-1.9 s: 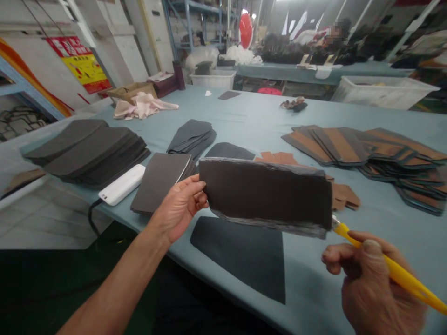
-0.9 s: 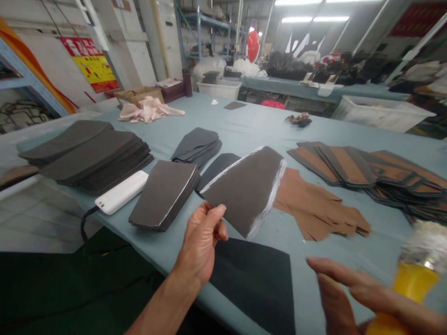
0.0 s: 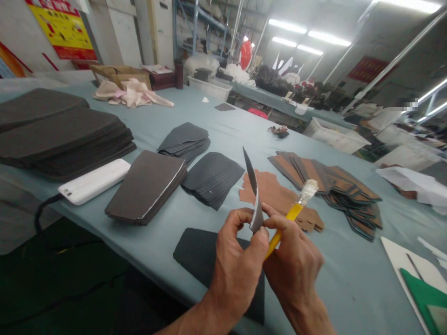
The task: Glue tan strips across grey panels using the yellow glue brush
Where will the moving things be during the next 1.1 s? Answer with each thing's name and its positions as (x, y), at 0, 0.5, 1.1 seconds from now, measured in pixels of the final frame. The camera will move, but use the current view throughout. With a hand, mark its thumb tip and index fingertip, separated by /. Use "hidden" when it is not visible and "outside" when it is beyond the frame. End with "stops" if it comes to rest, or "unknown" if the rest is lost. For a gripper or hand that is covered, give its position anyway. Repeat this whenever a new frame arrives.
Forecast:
yellow glue brush: (292, 214) (327, 254) (311, 231)
grey panel with glued edges: (254, 191) (289, 200) (264, 201)
left hand: (266, 228)/(266, 227) (259, 244)/(252, 231) (298, 286)/(287, 292)
right hand: (270, 223)/(266, 227) (290, 215)/(303, 220) (277, 227)/(281, 229)

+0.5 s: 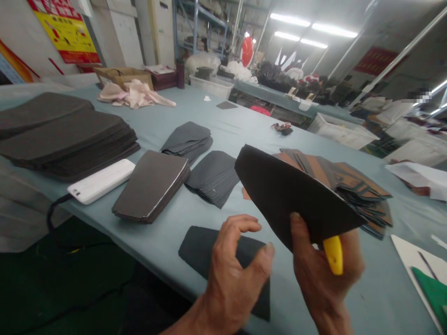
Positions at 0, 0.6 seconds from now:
yellow glue brush: (333, 251) (316, 228)
grey panel with glued edges: (293, 197) (267, 199)
left hand: (263, 241)/(256, 228) (304, 283)/(292, 289)
right hand: (295, 212)/(308, 217) (281, 225)/(286, 227)

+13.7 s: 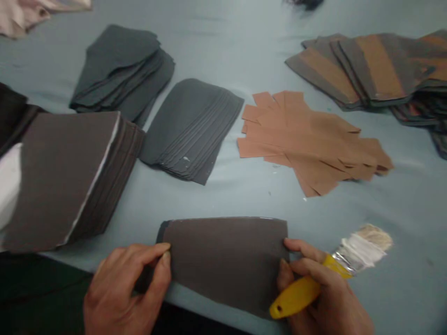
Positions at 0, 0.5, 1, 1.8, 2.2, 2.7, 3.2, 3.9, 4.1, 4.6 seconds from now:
yellow glue brush: (332, 270) (330, 264) (328, 262) (327, 259) (321, 267) (324, 267) (322, 264) (322, 266) (324, 266) (325, 270)
grey panel with glued edges: (230, 261) (234, 263) (234, 265) (233, 262) (227, 266) (237, 264) (224, 261) stops
left hand: (163, 254)/(167, 253) (155, 254)/(163, 251) (152, 255)/(160, 252) (183, 267)/(194, 249) (191, 265)/(201, 248) (228, 261)/(238, 243) (252, 262)/(263, 246) (265, 261)/(277, 247) (275, 259)/(283, 244) (275, 254)/(283, 246)
right hand: (284, 266)/(285, 270) (280, 261)/(288, 265) (277, 266)/(283, 263) (277, 265)/(282, 259) (283, 266)/(284, 260) (297, 266)/(286, 264) (297, 266)/(285, 260) stops

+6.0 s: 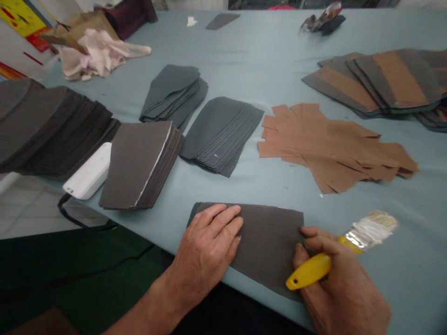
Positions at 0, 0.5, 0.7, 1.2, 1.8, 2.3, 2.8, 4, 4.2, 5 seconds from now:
grey panel with glued edges: (251, 243) (247, 242) (246, 242) (243, 244) (246, 241) (243, 239) stops
left hand: (235, 233)/(244, 221) (207, 232)/(215, 220) (206, 232)/(214, 220) (207, 231)/(213, 221) (246, 249)/(249, 230) (289, 277)/(288, 237) (294, 284)/(295, 238) (302, 293)/(297, 239) (300, 290)/(296, 238) (299, 286)/(296, 237)
right hand: (296, 248)/(303, 241) (296, 248)/(306, 242) (296, 246)/(305, 243) (293, 250)/(306, 250) (301, 247)/(306, 252) (307, 248)/(307, 251) stops

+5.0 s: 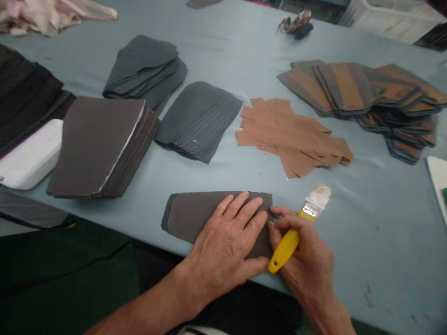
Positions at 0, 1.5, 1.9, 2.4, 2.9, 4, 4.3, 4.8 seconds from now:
yellow glue brush: (300, 224) hidden (306, 235) (323, 239) hidden (211, 211) (208, 210) (217, 218)
left hand: (266, 256)/(266, 216) (210, 227)/(218, 215) (172, 216)/(178, 209) (196, 240)/(202, 236) (235, 270)/(234, 253) (239, 272)/(237, 238) (236, 269)/(239, 242) (235, 267)/(237, 237)

